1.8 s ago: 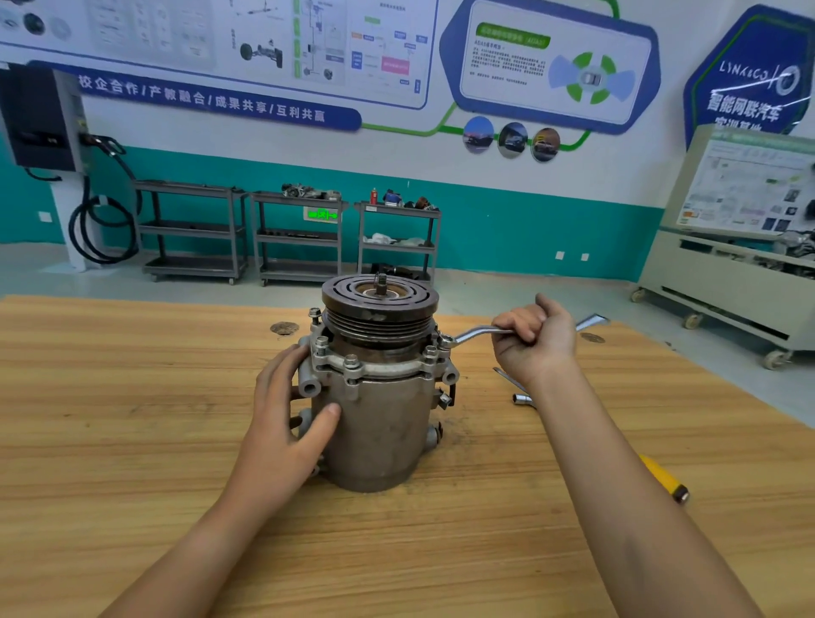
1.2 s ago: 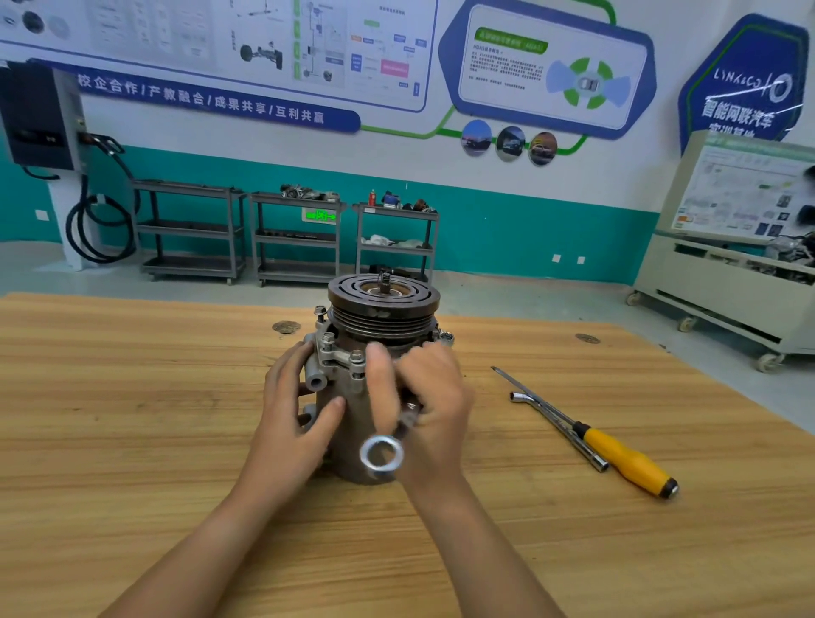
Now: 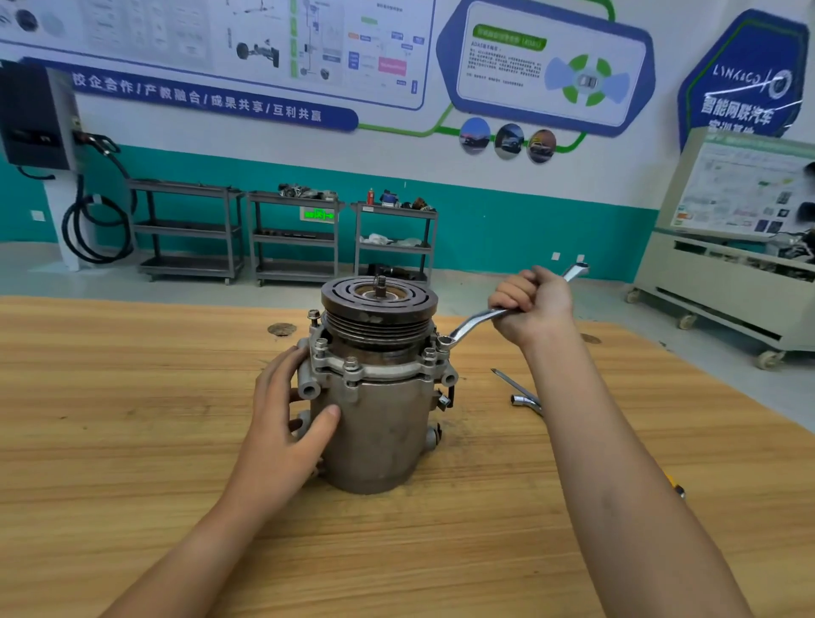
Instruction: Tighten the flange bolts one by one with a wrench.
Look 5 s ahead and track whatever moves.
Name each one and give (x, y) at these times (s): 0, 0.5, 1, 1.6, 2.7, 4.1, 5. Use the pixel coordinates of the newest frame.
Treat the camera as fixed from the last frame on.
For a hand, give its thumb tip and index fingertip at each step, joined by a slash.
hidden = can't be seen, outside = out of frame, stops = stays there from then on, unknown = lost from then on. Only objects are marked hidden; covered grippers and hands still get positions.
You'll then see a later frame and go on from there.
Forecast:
silver offset ring wrench: (514, 307) (504, 309) (558, 369) (362, 383) (525, 307) (490, 436) (585, 273)
left hand: (338, 402)/(313, 345) (330, 403)/(311, 347) (337, 403)/(308, 347) (347, 409)/(313, 331) (341, 409)/(310, 346) (359, 420)/(311, 343) (357, 420)/(308, 343)
right hand: (525, 267)/(536, 280) (509, 273)/(521, 287) (588, 323)/(574, 353) (329, 324)/(338, 382) (536, 271)/(544, 286) (487, 376)/(459, 416) (624, 220)/(607, 246)

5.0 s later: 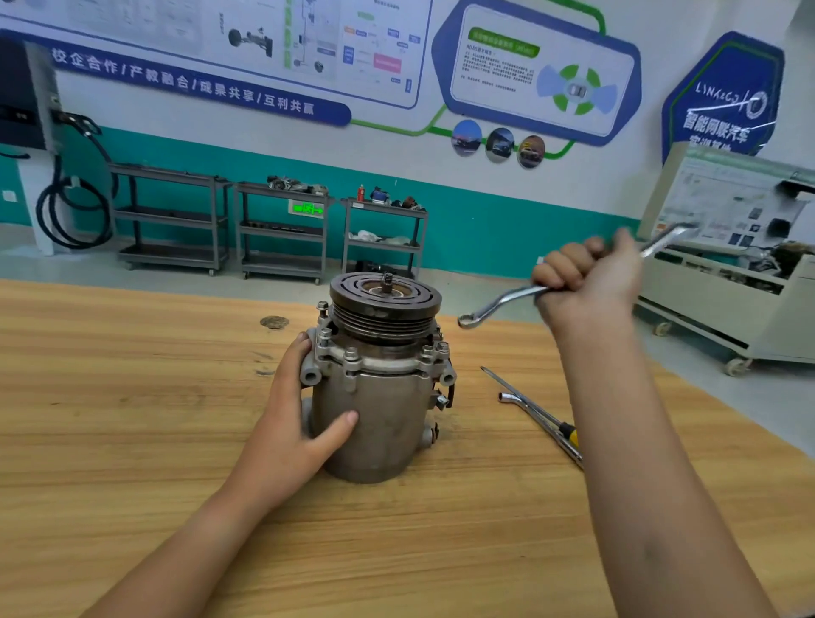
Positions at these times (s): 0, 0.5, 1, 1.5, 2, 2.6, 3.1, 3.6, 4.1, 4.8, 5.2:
silver offset ring wrench: (576, 276) (505, 311) (511, 324) (513, 325) (506, 313) (529, 327) (482, 392) (464, 317) (589, 307) (513, 312) (518, 313)
left hand: (355, 410)/(311, 334) (350, 399)/(319, 337) (382, 424)/(318, 319) (384, 435)/(316, 313) (362, 398)/(328, 290) (378, 403)/(330, 299) (384, 401)/(317, 310) (387, 401)/(306, 314) (359, 387)/(297, 324) (339, 403)/(288, 326) (340, 400)/(294, 330)
right hand: (613, 229)/(598, 252) (520, 276)/(527, 289) (524, 292)/(536, 313) (530, 293)/(538, 311) (513, 279)/(530, 297) (556, 302)/(554, 317) (492, 327)/(462, 354) (462, 249)/(437, 306) (623, 269)/(615, 297) (528, 275)/(540, 298) (540, 275)/(545, 298)

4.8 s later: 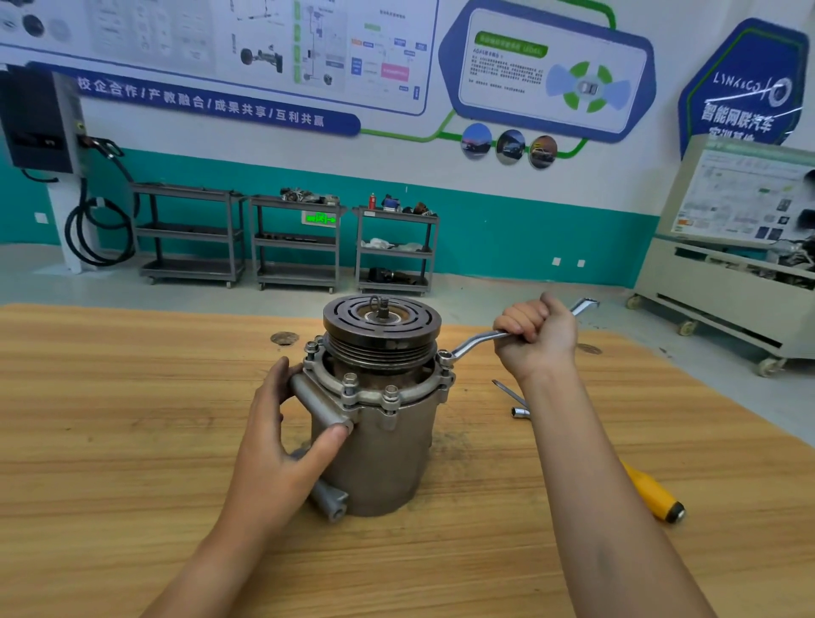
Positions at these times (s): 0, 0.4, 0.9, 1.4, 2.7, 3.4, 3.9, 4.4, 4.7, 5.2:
silver offset ring wrench: (522, 329) (527, 330) (546, 413) (512, 321) (518, 403) (489, 311) (520, 348) (518, 465) (522, 375) (556, 285)
left hand: (341, 432)/(289, 353) (344, 428)/(296, 355) (346, 432)/(304, 371) (345, 431)/(302, 370) (344, 431)/(307, 372) (344, 435)/(307, 371) (343, 435)/(309, 372) (345, 426)/(303, 370) (343, 429)/(299, 370) (338, 432)/(296, 368)
right hand: (537, 289)/(549, 316) (549, 289)/(554, 315) (589, 385)/(582, 419) (520, 289)/(521, 295) (539, 326)/(472, 310) (535, 265)/(498, 282) (595, 331)/(542, 335) (569, 422)/(540, 388) (528, 304)/(478, 298) (610, 243)/(514, 265)

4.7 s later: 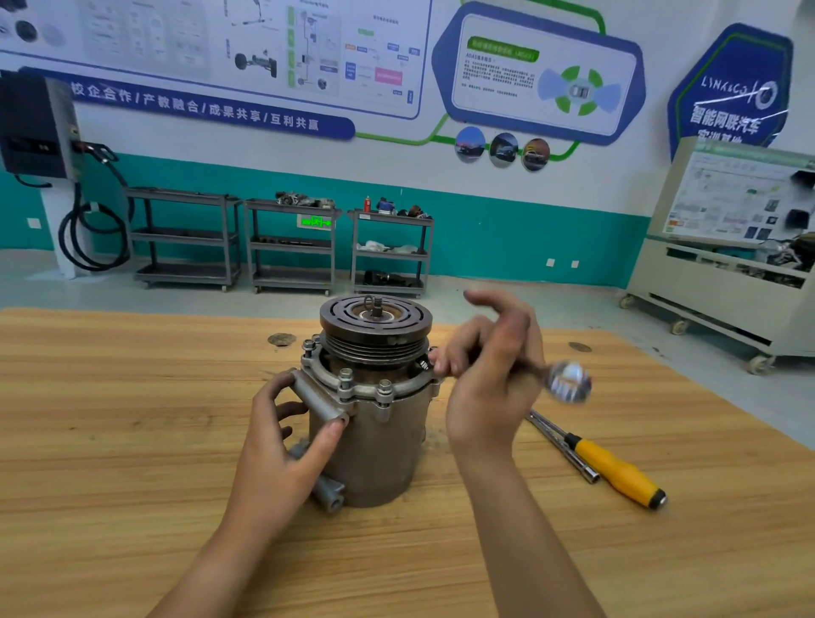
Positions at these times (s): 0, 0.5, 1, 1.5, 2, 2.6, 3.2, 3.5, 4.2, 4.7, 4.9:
silver offset ring wrench: (503, 364) (537, 284) (490, 314) (502, 326) (497, 412) (519, 289) (514, 322) (512, 332) (536, 408) (363, 402) (348, 381)
right hand: (507, 300)/(463, 296) (586, 244)/(498, 265) (525, 276)/(485, 281) (493, 300)/(489, 300) (520, 365)/(492, 382) (563, 255)/(518, 251) (554, 300)/(523, 310) (551, 312)/(523, 322) (502, 368)/(519, 370) (339, 341)/(340, 355) (328, 329)/(330, 350)

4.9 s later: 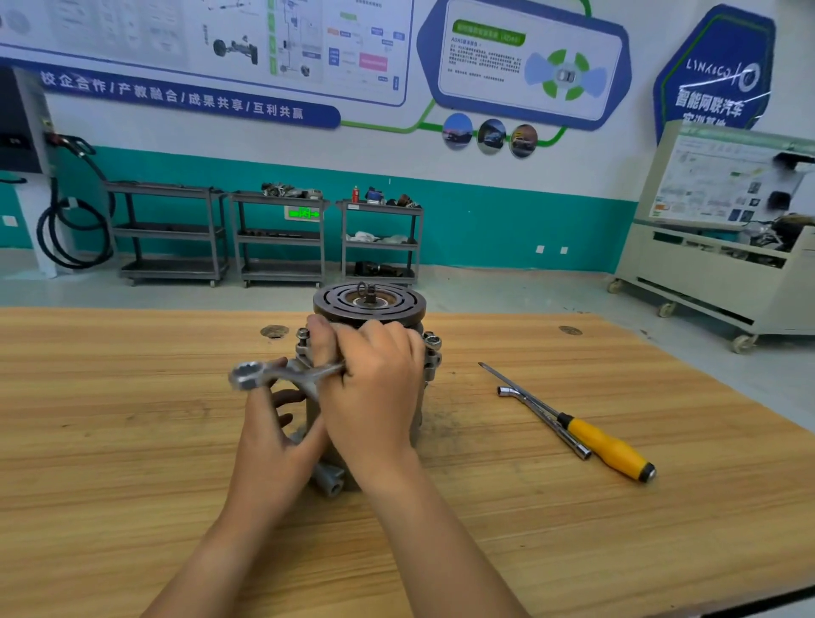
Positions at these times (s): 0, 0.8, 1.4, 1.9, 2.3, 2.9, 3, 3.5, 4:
silver offset ring wrench: (344, 367) (499, 301) (506, 302) (513, 316) (540, 342) (528, 313) (509, 317) (547, 393) (568, 324)
left hand: (334, 409)/(301, 358) (334, 408)/(287, 348) stops
right hand: (322, 315)/(325, 337) (526, 263)/(504, 277) (515, 272)/(507, 277) (516, 299)/(511, 299) (534, 314)/(534, 310) (517, 296)/(518, 293) (502, 300)/(508, 299) (537, 351)/(532, 360) (620, 277)/(532, 315)

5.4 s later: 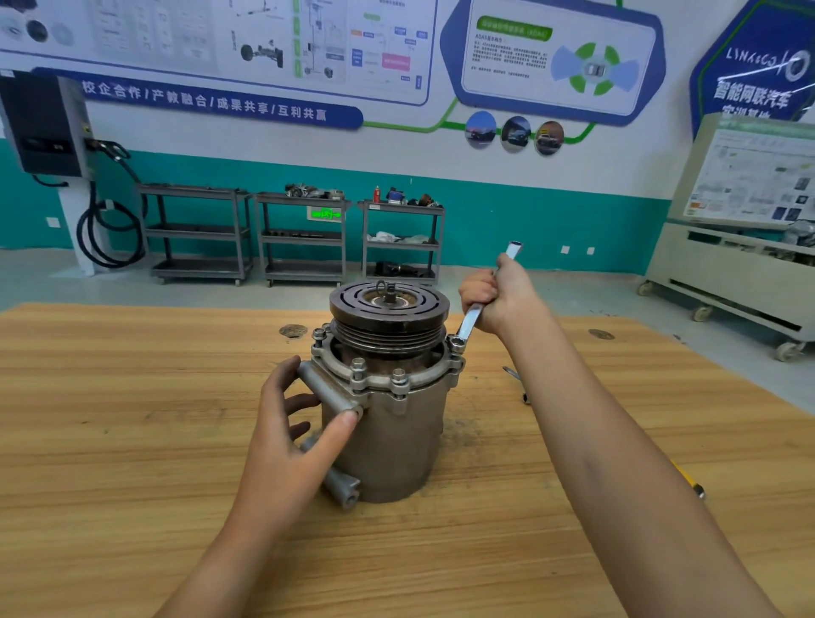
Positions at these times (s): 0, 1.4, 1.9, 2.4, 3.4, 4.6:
silver offset ring wrench: (486, 294) (557, 319) (585, 390) (369, 398) (554, 298) (578, 344)
left hand: (351, 421)/(302, 352) (350, 418)/(299, 346) (350, 417)/(299, 348) (347, 416)/(302, 352) (357, 401)/(302, 351) (343, 416)/(314, 348)
right hand: (500, 250)/(496, 275) (565, 288)/(561, 291) (559, 346)/(585, 328) (352, 343)/(366, 305) (580, 259)/(552, 264) (577, 307)/(571, 316)

